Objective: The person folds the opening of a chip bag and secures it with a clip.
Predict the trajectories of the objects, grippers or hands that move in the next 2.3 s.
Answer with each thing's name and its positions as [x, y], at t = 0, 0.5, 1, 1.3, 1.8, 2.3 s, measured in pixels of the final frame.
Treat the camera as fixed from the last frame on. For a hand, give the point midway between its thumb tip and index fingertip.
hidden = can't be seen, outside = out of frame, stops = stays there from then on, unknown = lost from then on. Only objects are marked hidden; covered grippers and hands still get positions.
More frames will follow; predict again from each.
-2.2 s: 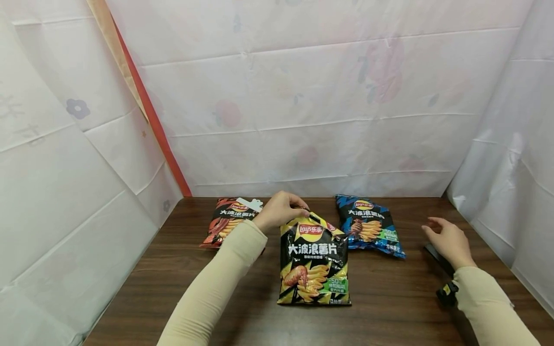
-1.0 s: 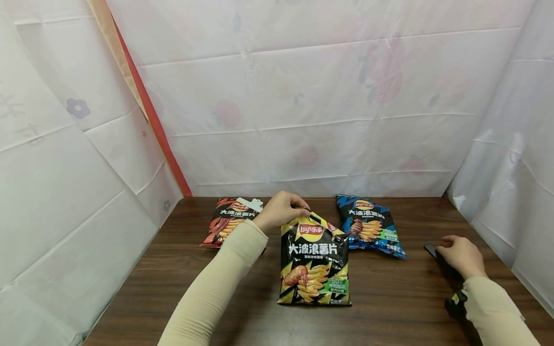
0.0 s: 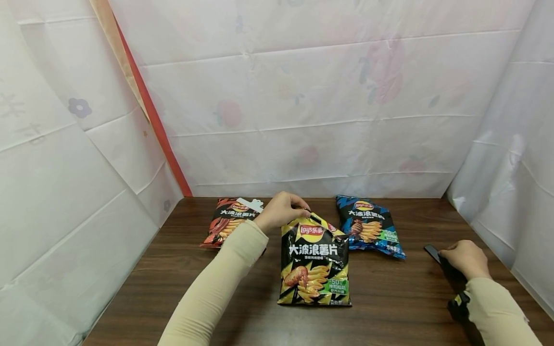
dark gray bag clip: [444, 262] [442, 261] [435, 255] [427, 244] [409, 227] hidden
right hand: [438, 255] [438, 251] [432, 242] [425, 233] [405, 216] unknown

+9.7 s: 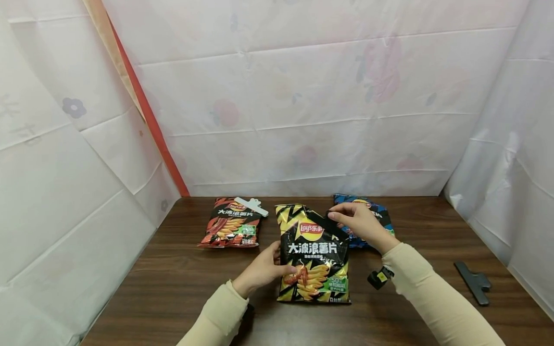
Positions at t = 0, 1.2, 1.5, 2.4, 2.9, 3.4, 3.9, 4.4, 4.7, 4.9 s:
yellow and black chip bag: [313, 255] [312, 253] [311, 252] [308, 244] [305, 236] [304, 229] [302, 224] stops
dark gray bag clip: [327, 224] [326, 223] [325, 222] [321, 214] [318, 207] [316, 201] [313, 199] stops
left hand: [284, 254] [281, 252] [281, 251] [278, 242] [277, 233] [275, 227] [277, 222] [276, 220] stops
right hand: [322, 214] [336, 228] [334, 244] [327, 244] [324, 236] [323, 228] [320, 222] [316, 217] stops

